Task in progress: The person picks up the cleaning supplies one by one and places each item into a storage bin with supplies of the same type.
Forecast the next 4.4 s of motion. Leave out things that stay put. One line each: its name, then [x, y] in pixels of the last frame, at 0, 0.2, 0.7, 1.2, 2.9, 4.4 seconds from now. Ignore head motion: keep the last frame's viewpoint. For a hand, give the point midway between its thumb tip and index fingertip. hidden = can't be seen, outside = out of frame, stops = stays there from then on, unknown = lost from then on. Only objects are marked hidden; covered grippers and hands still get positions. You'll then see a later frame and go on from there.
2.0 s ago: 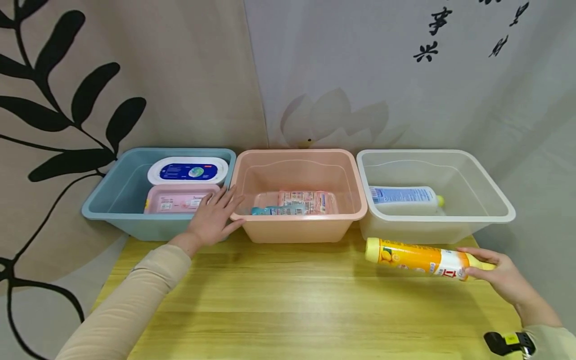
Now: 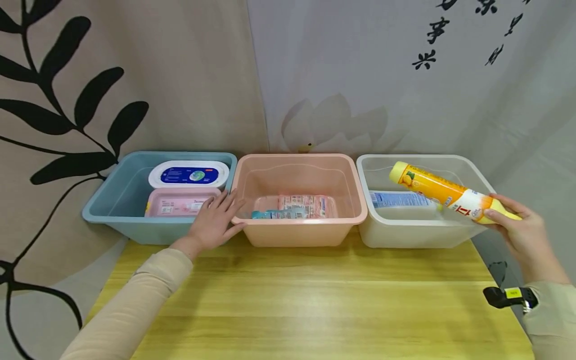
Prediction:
orange dish soap bottle with yellow cap: [452, 195] [446, 192] [419, 189] [405, 189] stops
right hand: [482, 202] [473, 197] [436, 188] [419, 186] [478, 172] unknown

